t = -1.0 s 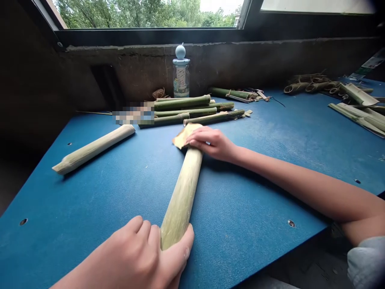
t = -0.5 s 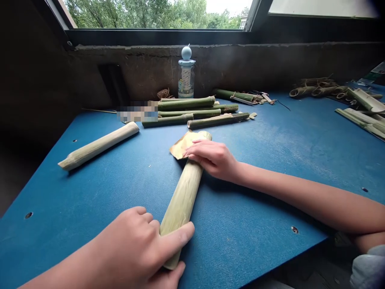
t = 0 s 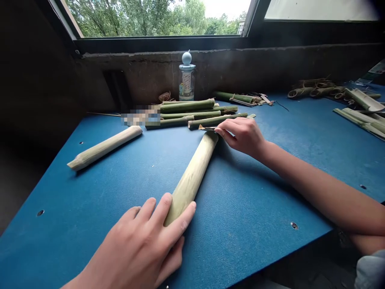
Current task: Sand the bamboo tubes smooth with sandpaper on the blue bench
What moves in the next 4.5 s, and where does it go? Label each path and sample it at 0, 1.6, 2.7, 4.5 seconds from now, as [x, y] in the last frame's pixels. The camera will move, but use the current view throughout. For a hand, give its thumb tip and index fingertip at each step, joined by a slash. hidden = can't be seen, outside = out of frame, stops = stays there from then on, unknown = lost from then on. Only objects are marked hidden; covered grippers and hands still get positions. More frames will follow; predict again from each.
pale peeled bamboo tube: [190, 181] [179, 176] hidden hidden
sheet of sandpaper: [211, 128] [210, 137] [212, 136] [205, 154]
left hand: [174, 232]/[193, 208] [161, 211]/[169, 177] unknown
right hand: [216, 133]/[216, 136] [207, 130]/[211, 147] [213, 129]/[217, 147] [202, 157]/[195, 159]

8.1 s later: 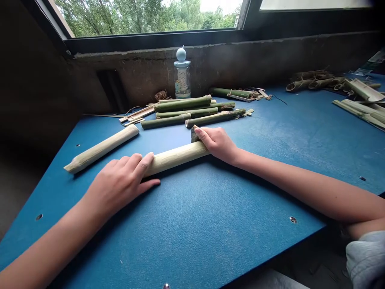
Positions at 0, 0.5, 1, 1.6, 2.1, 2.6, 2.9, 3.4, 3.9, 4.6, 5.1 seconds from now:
pale peeled bamboo tube: [159, 162] [161, 160] [170, 166] [155, 172] [168, 178] [167, 178] [167, 178] [195, 195] [191, 193] [184, 170] [183, 157]
sheet of sandpaper: [196, 134] [196, 137] [204, 132] [194, 145] [202, 136] [191, 133] [174, 156] [190, 130] [187, 131] [172, 170] [176, 160]
left hand: [154, 178]/[148, 157] [159, 169]/[142, 168] [163, 181]/[145, 175] [153, 170]/[136, 185] [168, 197]/[145, 200] [169, 189]/[150, 190] [166, 193]/[147, 194] [201, 265]/[207, 228] [186, 244]/[203, 223] [161, 203]/[187, 189] [148, 193]/[170, 179]
right hand: [197, 129]/[206, 144] [199, 139]/[197, 144] [206, 132]/[208, 136] [205, 151]/[192, 148] [202, 133]/[205, 145] [192, 146]/[184, 143] [179, 168]/[164, 168] [188, 143]/[187, 135] [194, 146]/[185, 144] [186, 186]/[171, 181] [190, 171]/[175, 164]

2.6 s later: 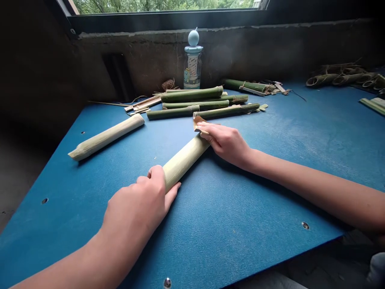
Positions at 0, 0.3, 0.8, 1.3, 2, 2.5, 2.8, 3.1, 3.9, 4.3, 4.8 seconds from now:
pale peeled bamboo tube: [171, 172] [171, 171] [201, 191] [197, 189] [190, 164] [190, 150] [196, 148] [196, 148] [196, 148] [196, 148] [201, 154]
sheet of sandpaper: [200, 125] [180, 148] [199, 122] [196, 122] [177, 163] [182, 154] [185, 145] [198, 121] [180, 155] [202, 111] [211, 109]
left hand: [173, 183]/[154, 182] [170, 186]/[150, 186] [205, 265]/[212, 226] [190, 241]/[208, 220] [164, 197]/[193, 185] [151, 186]/[175, 173] [125, 86]/[123, 91] [128, 79]/[120, 78] [122, 88]/[121, 91] [122, 76]/[120, 80] [188, 203]/[201, 172]
right hand: [200, 139]/[191, 136] [185, 161]/[169, 160] [195, 136]/[194, 127] [202, 139]/[192, 137] [192, 181]/[176, 175] [196, 166]/[181, 157] [198, 156]/[185, 149] [200, 141]/[190, 136] [195, 176]/[178, 168] [204, 127]/[195, 120] [218, 115]/[211, 114]

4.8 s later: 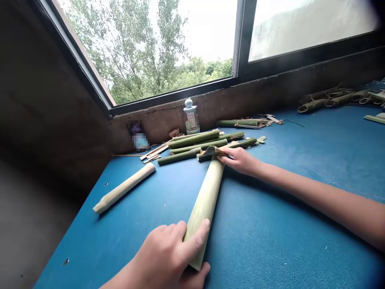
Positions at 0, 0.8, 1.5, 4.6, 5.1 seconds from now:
sheet of sandpaper: [212, 153] [187, 208] [201, 167] [192, 198] [192, 199]
right hand: [218, 157]/[213, 156] [204, 208]/[192, 205] [208, 180]/[199, 177] [207, 213]/[192, 202] [209, 207]/[195, 198]

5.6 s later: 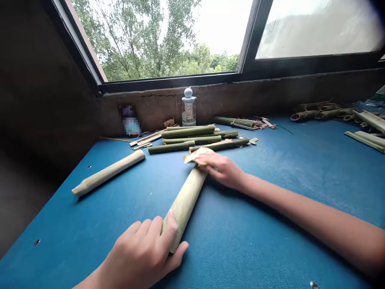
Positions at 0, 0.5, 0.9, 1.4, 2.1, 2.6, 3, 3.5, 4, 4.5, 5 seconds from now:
pale peeled bamboo tube: [187, 197] [180, 196] [181, 198] [67, 214] [164, 208] [134, 226] [160, 207] [151, 219] [151, 214] [151, 222] [146, 228]
sheet of sandpaper: [197, 157] [185, 174] [201, 154] [204, 163] [198, 165] [187, 193] [191, 162] [194, 167] [203, 166] [202, 166] [203, 180]
left hand: [182, 242]/[173, 221] [165, 231]/[149, 243] [172, 239]/[154, 236] [76, 119]/[98, 123] [180, 207]/[173, 195] [174, 204]/[160, 206] [172, 210]/[163, 200] [177, 209]/[163, 206] [176, 203]/[165, 204] [180, 205]/[164, 205] [181, 207]/[166, 207]
right hand: [197, 180]/[188, 175] [196, 186]/[184, 178] [204, 165]/[196, 160] [211, 165]/[208, 164] [200, 171]/[194, 173] [196, 204]/[180, 201] [195, 165]/[197, 175] [202, 175]/[190, 174] [202, 164]/[201, 172] [189, 170]/[184, 166] [202, 183]/[186, 181]

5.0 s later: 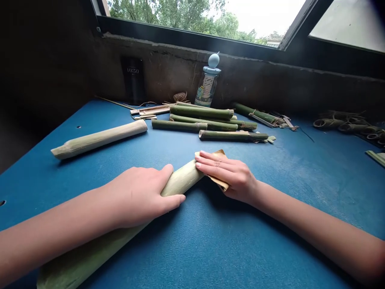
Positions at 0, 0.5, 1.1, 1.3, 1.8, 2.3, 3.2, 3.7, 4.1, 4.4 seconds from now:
pale peeled bamboo tube: [140, 213] [148, 207] [163, 206] [163, 207] [152, 217] [160, 209] [165, 218] [157, 219] [158, 215] [152, 214]
sheet of sandpaper: [217, 169] [220, 155] [219, 150] [215, 155] [216, 177] [217, 157] [212, 161] [212, 171] [214, 168] [211, 167]
left hand: [186, 195]/[166, 191] [184, 194]/[165, 190] [179, 208]/[182, 181] [182, 212]/[183, 184] [184, 201]/[170, 199] [184, 203]/[171, 198] [188, 208]/[177, 202] [192, 211]/[172, 206] [185, 211]/[171, 204] [189, 206]/[169, 201]
right hand: [213, 173]/[197, 167] [222, 147]/[211, 137] [215, 142]/[210, 144] [206, 150]/[199, 153] [202, 193]/[189, 187] [205, 153]/[195, 158] [202, 155]/[194, 166] [208, 178]/[195, 175] [208, 165]/[205, 173] [204, 169]/[201, 173]

